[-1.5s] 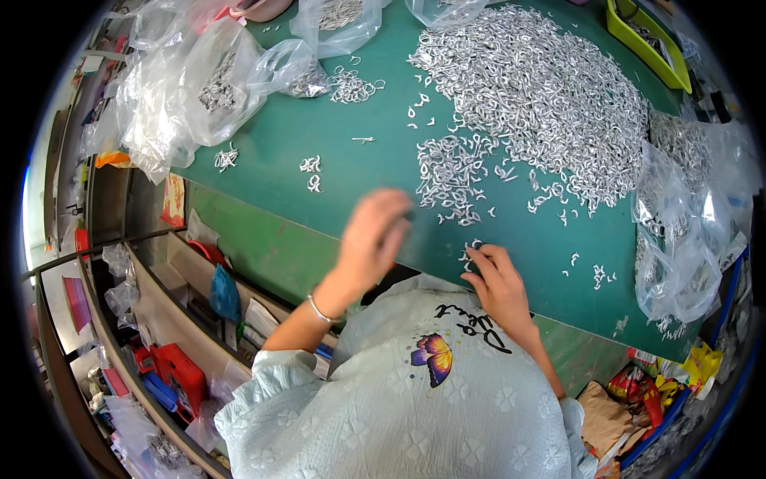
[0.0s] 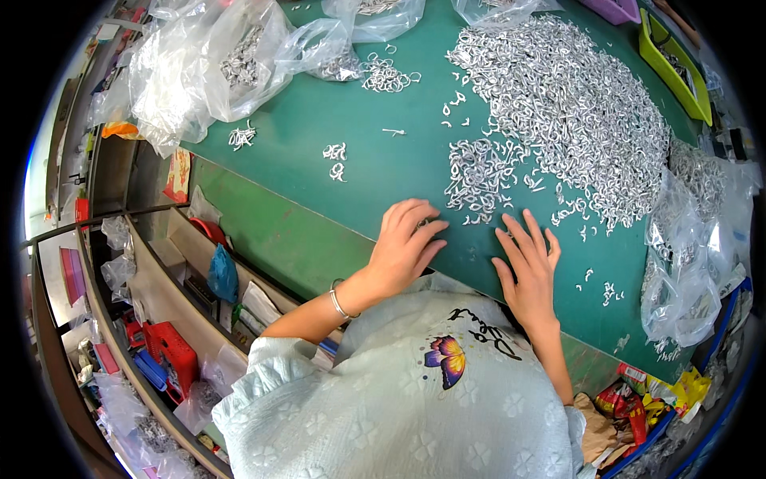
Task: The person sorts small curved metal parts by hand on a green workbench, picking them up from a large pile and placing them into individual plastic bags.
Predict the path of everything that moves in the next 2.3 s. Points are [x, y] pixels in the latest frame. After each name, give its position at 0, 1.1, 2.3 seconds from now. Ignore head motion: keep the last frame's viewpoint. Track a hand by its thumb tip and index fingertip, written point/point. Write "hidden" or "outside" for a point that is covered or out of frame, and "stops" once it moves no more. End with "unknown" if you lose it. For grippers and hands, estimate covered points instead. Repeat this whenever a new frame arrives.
small curved metal part: hidden [503, 224] [503, 255]
left hand: [438, 242]/[446, 223] [464, 260]/[471, 249] [479, 271]/[491, 262]
right hand: [494, 262]/[496, 229] [490, 277]/[498, 236] [523, 282]/[528, 255]

